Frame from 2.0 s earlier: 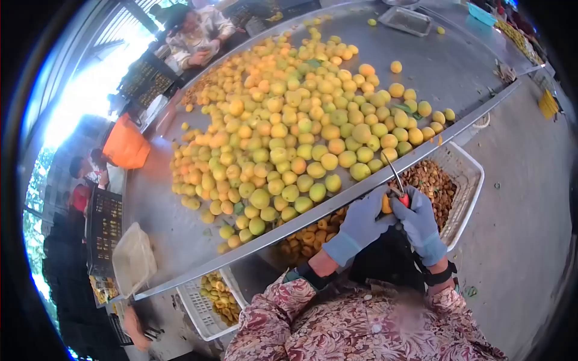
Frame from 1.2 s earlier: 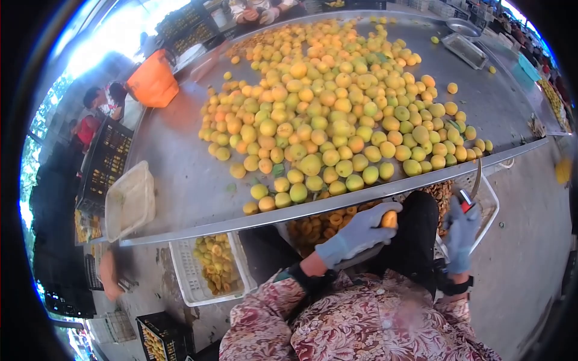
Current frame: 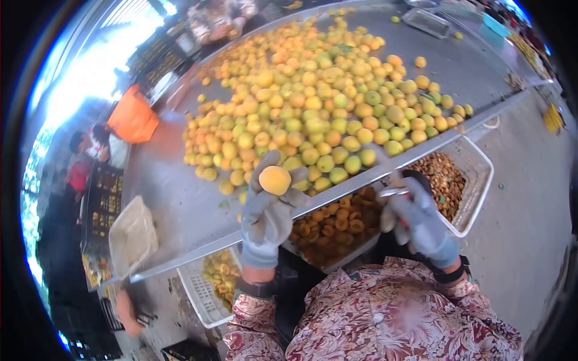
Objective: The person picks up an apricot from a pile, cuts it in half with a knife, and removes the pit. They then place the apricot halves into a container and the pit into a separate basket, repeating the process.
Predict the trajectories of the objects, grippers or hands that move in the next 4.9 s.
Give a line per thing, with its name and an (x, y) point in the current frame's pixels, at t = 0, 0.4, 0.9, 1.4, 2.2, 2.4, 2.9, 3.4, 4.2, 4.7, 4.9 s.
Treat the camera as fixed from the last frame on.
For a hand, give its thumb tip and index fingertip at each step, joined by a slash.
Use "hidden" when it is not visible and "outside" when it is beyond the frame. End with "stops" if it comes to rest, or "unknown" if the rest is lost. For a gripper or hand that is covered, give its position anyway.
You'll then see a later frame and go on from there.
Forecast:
red-handled curved knife: (399, 191) (377, 229) (452, 209) (507, 180) (457, 185) (508, 185) (402, 233) (393, 234) (381, 215) (380, 218) (383, 221)
yellow-orange apricot: (275, 180) (313, 184) (340, 199) (391, 220) (393, 222) (393, 223) (365, 199) (365, 203) (364, 193) stops
left hand: (271, 197)/(280, 161) (288, 191)/(320, 173) (318, 204)/(344, 178) (379, 220)/(402, 204) (380, 221)/(404, 215) (381, 220)/(406, 208) (361, 222)/(371, 170) (357, 217)/(376, 182) (353, 198)/(375, 182) (353, 192)/(379, 184) (364, 206)/(374, 185)
right hand: (395, 197)/(386, 194) (371, 240)/(365, 237) (435, 201)/(412, 202) (496, 163)/(464, 147) (462, 168)/(444, 164) (508, 168)/(494, 163) (396, 243)/(388, 226) (384, 247)/(385, 228) (373, 224)/(383, 210) (371, 225)/(383, 221) (378, 230)/(388, 224)

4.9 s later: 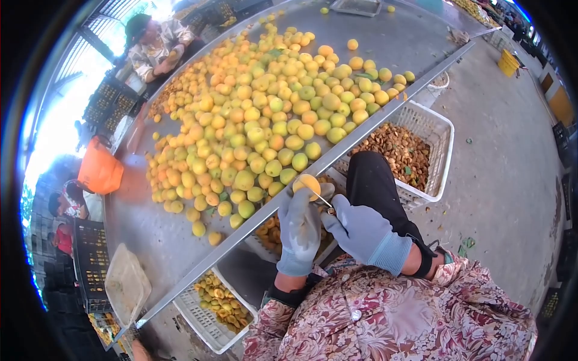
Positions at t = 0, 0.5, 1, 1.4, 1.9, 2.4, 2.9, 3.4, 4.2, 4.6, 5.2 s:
red-handled curved knife: (331, 208) (335, 208) (334, 211) (341, 213) (341, 214) (341, 217) (353, 221) (347, 198) (357, 190) (364, 189) (355, 185)
yellow-orange apricot: (306, 188) (311, 187) (307, 184) (308, 187) (310, 189) (299, 183) (288, 185) (330, 204) (338, 209) (336, 201) (343, 188)
left hand: (301, 200)/(311, 176) (300, 188)/(314, 176) (289, 184)/(318, 179) (296, 189)/(313, 172) (307, 192)/(317, 177) (278, 184)/(311, 176) (272, 183)/(306, 178) (305, 196)/(332, 201) (350, 222)/(332, 178) (351, 208)/(331, 180) (309, 218)/(315, 210)
right hand: (327, 219)/(339, 210) (328, 221)/(339, 209) (327, 223)/(336, 210) (335, 223)/(340, 209) (334, 224)/(345, 216) (333, 226)/(344, 218) (342, 231)/(349, 219) (327, 219)/(331, 195) (346, 192)/(336, 205) (339, 189)/(333, 191) (353, 166)/(331, 185)

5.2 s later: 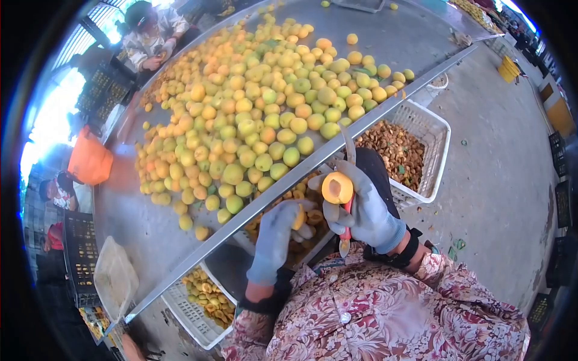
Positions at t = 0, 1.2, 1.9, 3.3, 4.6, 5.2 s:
red-handled curved knife: (350, 185) (447, 133) (438, 131) (412, 137) (327, 175) (322, 211)
yellow-orange apricot: (337, 188) (366, 196) (386, 186) (331, 182) hidden hidden
small orange apricot: hidden hidden hidden hidden (178, 195) (283, 183)
left hand: (299, 217)/(306, 209) (378, 210)/(363, 176) (395, 197)/(384, 175) (339, 190)/(329, 166) (171, 202)/(181, 178) (257, 192)/(285, 164)
right hand: (348, 165)/(324, 183) (428, 122)/(400, 108) (422, 127)/(408, 119) (405, 138)/(407, 133) (314, 184)/(304, 181) (312, 225)/(311, 210)

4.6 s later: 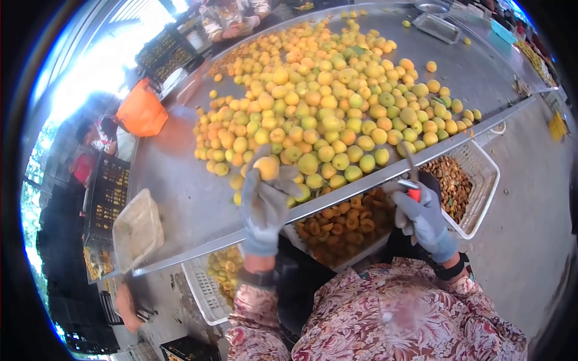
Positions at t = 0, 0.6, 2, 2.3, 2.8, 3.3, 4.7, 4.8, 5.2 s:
red-handled curved knife: (415, 189) (403, 220) (395, 209) (391, 214) (392, 210) (398, 210) (399, 216) (397, 215) (403, 213)
small orange apricot: (266, 168) (382, 185) (384, 189) (381, 184) (381, 185) (388, 187) (395, 190) (395, 191) (399, 187)
left hand: (258, 172)/(271, 151) (361, 186)/(385, 168) (383, 191)/(393, 183) (375, 185)/(397, 181) (372, 185)/(394, 180) (380, 190)/(397, 183) (388, 190)/(407, 187) (378, 184)/(409, 189) (388, 186)/(414, 195)
right hand: (403, 194)/(391, 189) (396, 229)/(389, 217) (390, 216)/(395, 218) (385, 220)/(392, 219) (389, 215)/(396, 215) (392, 219)/(398, 218) (395, 223)/(401, 220) (393, 222)/(399, 217) (396, 219)/(401, 215)

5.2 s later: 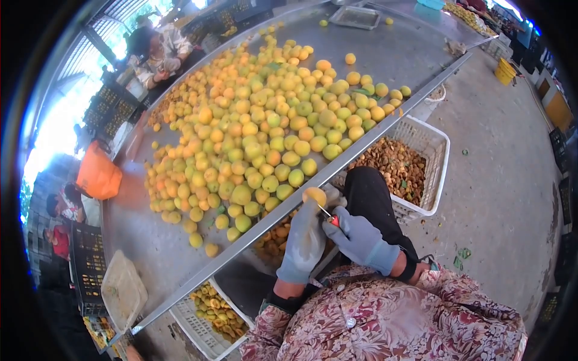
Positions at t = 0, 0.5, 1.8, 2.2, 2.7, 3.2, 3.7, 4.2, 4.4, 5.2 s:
red-handled curved knife: (332, 218) (331, 224) (381, 203) (372, 207) (368, 204) (384, 199) (459, 142) (459, 143) (458, 144) (417, 151)
small orange apricot: (314, 198) (309, 203) (355, 209) (362, 206) (356, 206) (373, 210) (388, 192) (394, 186) (392, 183) (384, 173)
left hand: (300, 201)/(335, 200) (309, 206)/(326, 195) (360, 215)/(356, 201) (308, 201)/(339, 201) (311, 220)/(299, 198) (378, 223)/(371, 189) (396, 202)/(387, 177) (401, 194)/(394, 172) (400, 191)/(391, 170) (394, 178)/(380, 162)
right hand: (325, 227)/(334, 220) (323, 233)/(335, 229) (365, 201)/(355, 208) (375, 185)/(342, 202) (367, 188)/(342, 199) (384, 204)/(363, 203) (447, 132)/(429, 126) (447, 131)/(427, 127) (448, 133)/(429, 126) (419, 139)/(409, 134)

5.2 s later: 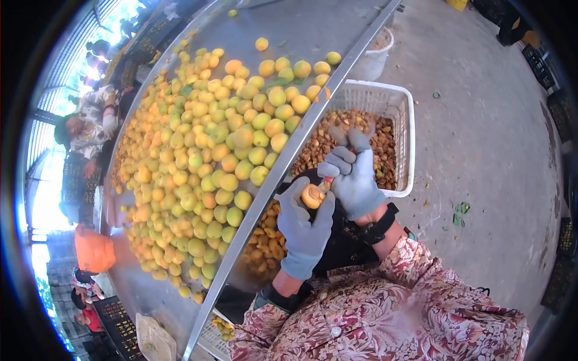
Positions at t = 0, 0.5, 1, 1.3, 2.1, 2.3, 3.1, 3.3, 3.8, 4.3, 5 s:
red-handled curved knife: (352, 149) (352, 135) (311, 181) (361, 111) (221, 65) (216, 54) (196, 245) (217, 233) (202, 321) (245, 281) (294, 276)
small orange apricot: (312, 196) (311, 179) (288, 218) (276, 237) hidden hidden hidden hidden hidden hidden hidden
large yellow-orange apricot: (234, 67) (234, 67) (234, 67) (234, 67) hidden hidden (244, 238) (240, 251) (282, 255) (303, 256) (270, 254)
left hand: (328, 198)/(303, 184) (325, 184)/(305, 165) (317, 193)/(303, 175) (279, 241)/(272, 227) (231, 226)/(224, 219) (230, 225)/(222, 218) (217, 280)/(176, 255) (219, 298)/(179, 271) (261, 312)/(241, 266) (279, 301)/(276, 266) (232, 311)/(249, 270)
right hand: (351, 131)/(335, 129) (332, 137)/(334, 150) (304, 192)/(313, 181) (347, 114)/(355, 114) (219, 70)/(227, 63) (212, 64)/(220, 62) (195, 263)/(189, 251) (201, 246)/(202, 231) (180, 305)/(159, 282) (219, 284)/(198, 272) (286, 281)/(278, 270)

